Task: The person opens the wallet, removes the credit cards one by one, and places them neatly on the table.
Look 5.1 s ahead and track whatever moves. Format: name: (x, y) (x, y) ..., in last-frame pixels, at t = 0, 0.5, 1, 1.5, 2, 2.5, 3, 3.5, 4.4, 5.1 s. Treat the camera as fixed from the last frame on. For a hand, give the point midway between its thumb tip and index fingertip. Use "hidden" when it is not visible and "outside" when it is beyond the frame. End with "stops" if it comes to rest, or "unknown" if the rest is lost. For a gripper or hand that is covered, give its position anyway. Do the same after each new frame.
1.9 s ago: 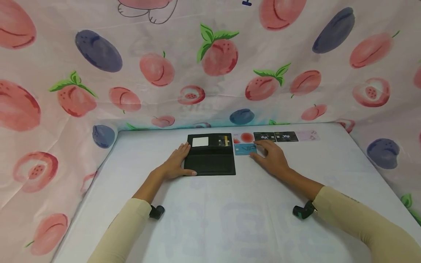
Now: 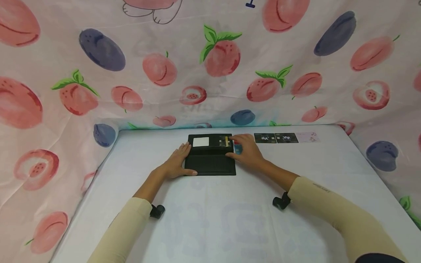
right hand: (229, 146) (223, 141) (220, 140) (218, 141) (218, 140) (218, 140) (217, 141) (219, 141) (226, 140) (223, 142)

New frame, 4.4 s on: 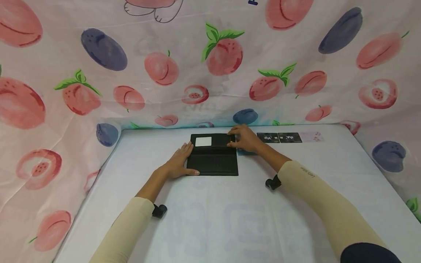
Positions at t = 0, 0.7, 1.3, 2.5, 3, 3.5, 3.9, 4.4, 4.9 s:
plain black chip card: (226, 140) (226, 140) (228, 140) (237, 143) (242, 145) (247, 146) (251, 146) (256, 148) (262, 148)
right hand: (228, 140) (225, 141) (231, 141) (241, 144) (246, 145) (251, 145) (256, 147) (261, 148) (266, 148)

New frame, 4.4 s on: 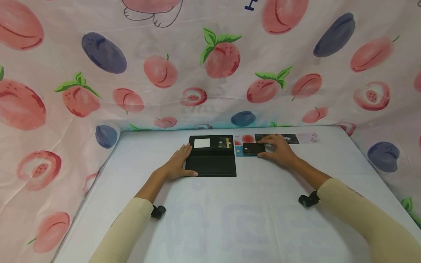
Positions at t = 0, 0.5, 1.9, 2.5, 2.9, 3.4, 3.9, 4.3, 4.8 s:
plain black chip card: (254, 149) (260, 150) (267, 150) stops
right hand: (258, 149) (264, 149) (271, 151) (273, 151) stops

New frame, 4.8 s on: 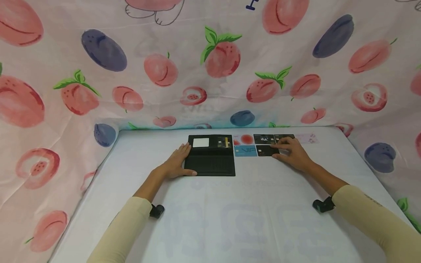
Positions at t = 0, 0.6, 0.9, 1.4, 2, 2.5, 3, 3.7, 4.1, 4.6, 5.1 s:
right hand: (273, 151) (272, 151) (271, 151) (268, 148) (260, 145) (252, 144) (247, 143) (239, 142) (235, 141) (231, 141) (225, 142)

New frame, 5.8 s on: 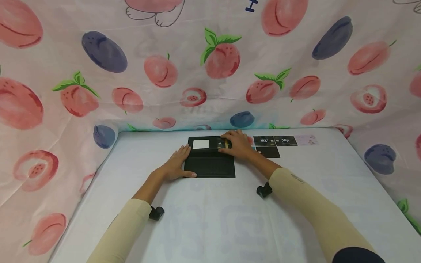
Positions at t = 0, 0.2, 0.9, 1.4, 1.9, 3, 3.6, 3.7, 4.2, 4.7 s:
right hand: (220, 143) (220, 143) (220, 142) (220, 142) (223, 142) (221, 143) (222, 143) (223, 143) (227, 143) (229, 143)

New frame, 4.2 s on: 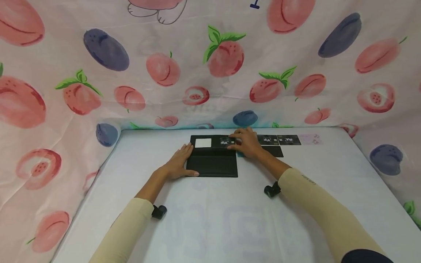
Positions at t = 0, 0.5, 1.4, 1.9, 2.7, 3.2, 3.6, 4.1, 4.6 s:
black VIP card: (227, 142) (229, 142) (235, 143) (241, 145) (249, 146) (256, 147) (263, 148) (268, 148) (277, 149)
right hand: (229, 142) (232, 142) (238, 143) (244, 144) (253, 145) (261, 145) (267, 147) (273, 148) (281, 147)

